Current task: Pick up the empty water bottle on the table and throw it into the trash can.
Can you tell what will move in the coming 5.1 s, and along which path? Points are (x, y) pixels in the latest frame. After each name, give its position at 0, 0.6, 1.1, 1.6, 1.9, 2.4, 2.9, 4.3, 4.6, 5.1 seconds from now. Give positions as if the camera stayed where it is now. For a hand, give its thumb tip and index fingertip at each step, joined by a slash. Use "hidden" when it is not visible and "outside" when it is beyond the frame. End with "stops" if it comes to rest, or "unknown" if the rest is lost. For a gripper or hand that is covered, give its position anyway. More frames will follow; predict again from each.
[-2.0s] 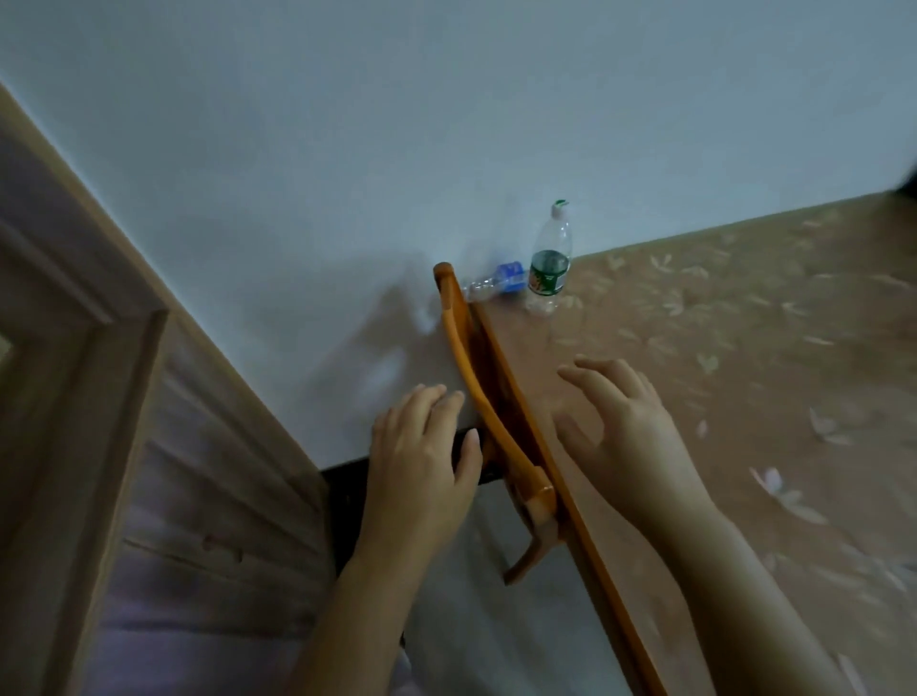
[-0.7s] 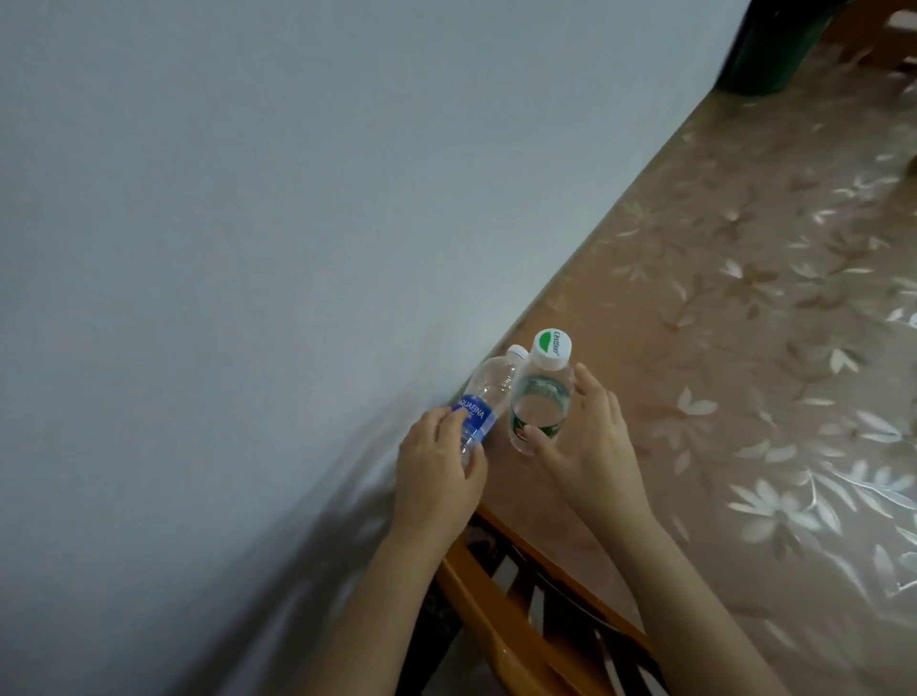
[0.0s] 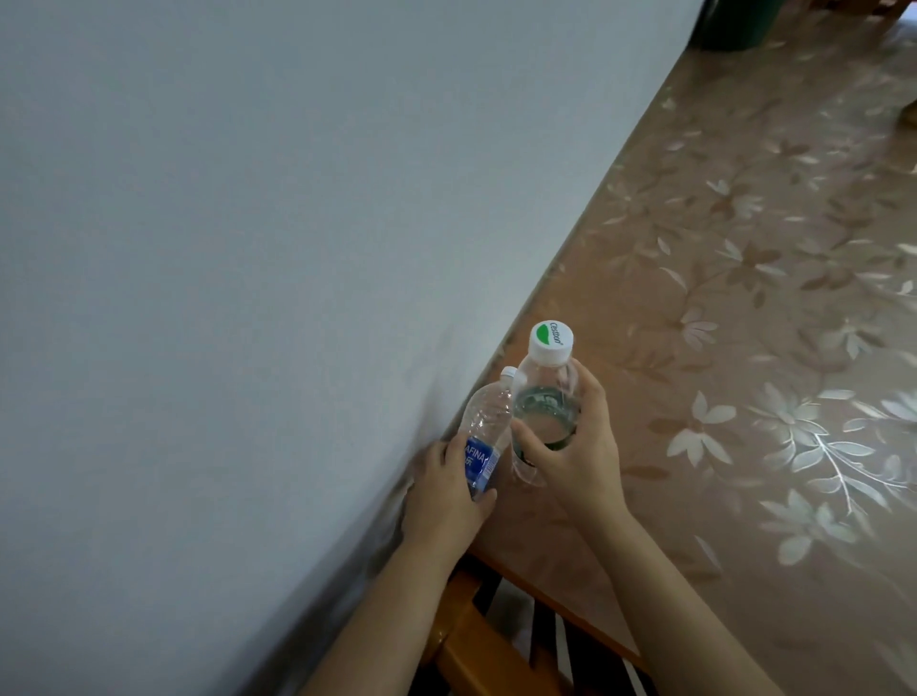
clear bottle with blue label: (484, 448) (486, 462) (606, 532) outside hidden hidden hidden hidden outside outside
clear bottle with green label: (545, 412) (574, 455) outside hidden hidden hidden hidden hidden hidden outside
left hand: (493, 483)/(463, 424) (506, 489)/(483, 428) (628, 563)/(587, 440) outside unknown
right hand: (509, 424)/(563, 360) (538, 453)/(603, 396) (717, 578)/(882, 533) unknown

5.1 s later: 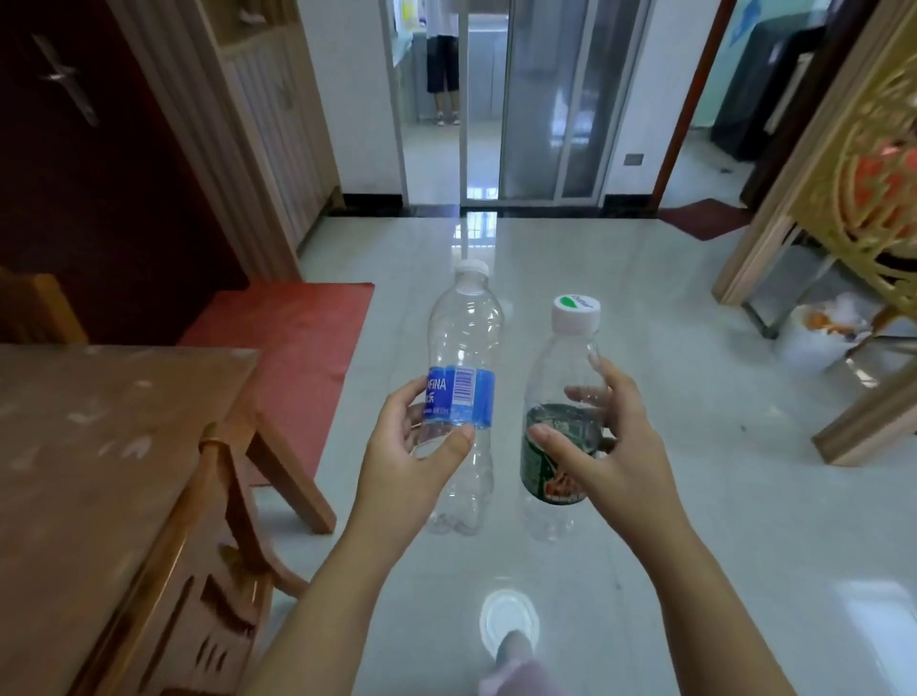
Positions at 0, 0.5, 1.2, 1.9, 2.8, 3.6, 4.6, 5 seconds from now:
clear bottle with blue label: (461, 396) (398, 217) (259, 165) (139, 109) outside outside outside outside
clear bottle with green label: (562, 426) (481, 244) (310, 162) (184, 122) outside outside outside outside
left hand: (478, 428)/(446, 379) (415, 235)/(388, 211) (272, 172)/(249, 160) (159, 108)/(125, 111) outside outside outside outside
right hand: (531, 432)/(582, 351) (459, 235)/(484, 184) (294, 155)/(294, 120) (174, 118)/(161, 85) outside outside outside outside

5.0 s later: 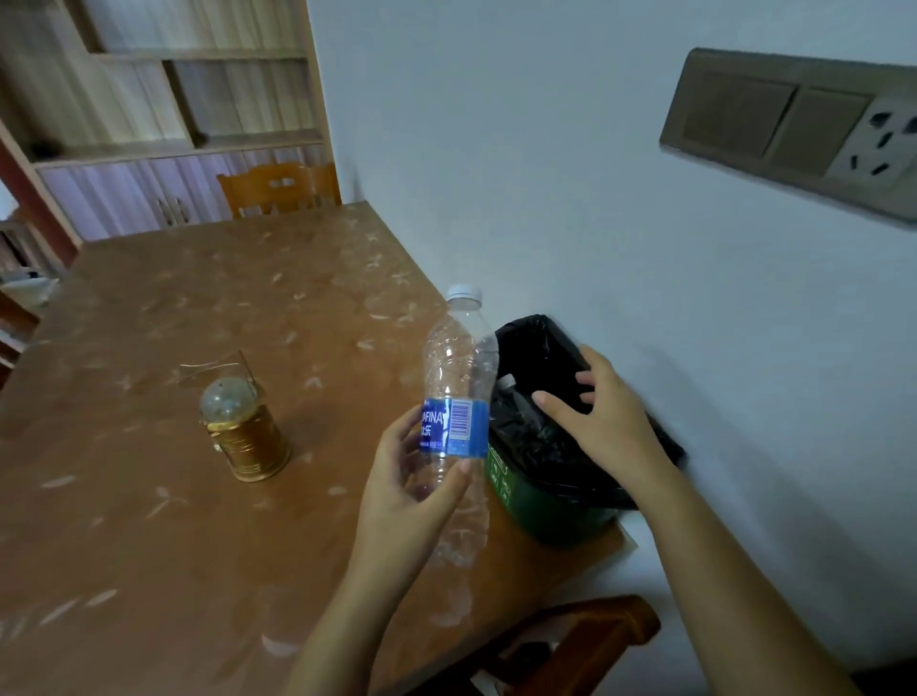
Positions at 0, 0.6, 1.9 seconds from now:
clear bottle with blue label: (457, 426) (597, 439) (554, 388)
left hand: (471, 464)/(440, 407) (602, 490)/(579, 411) (521, 425)/(491, 378)
right hand: (534, 390)/(581, 338) (602, 401)/(662, 332) (552, 395)/(567, 339)

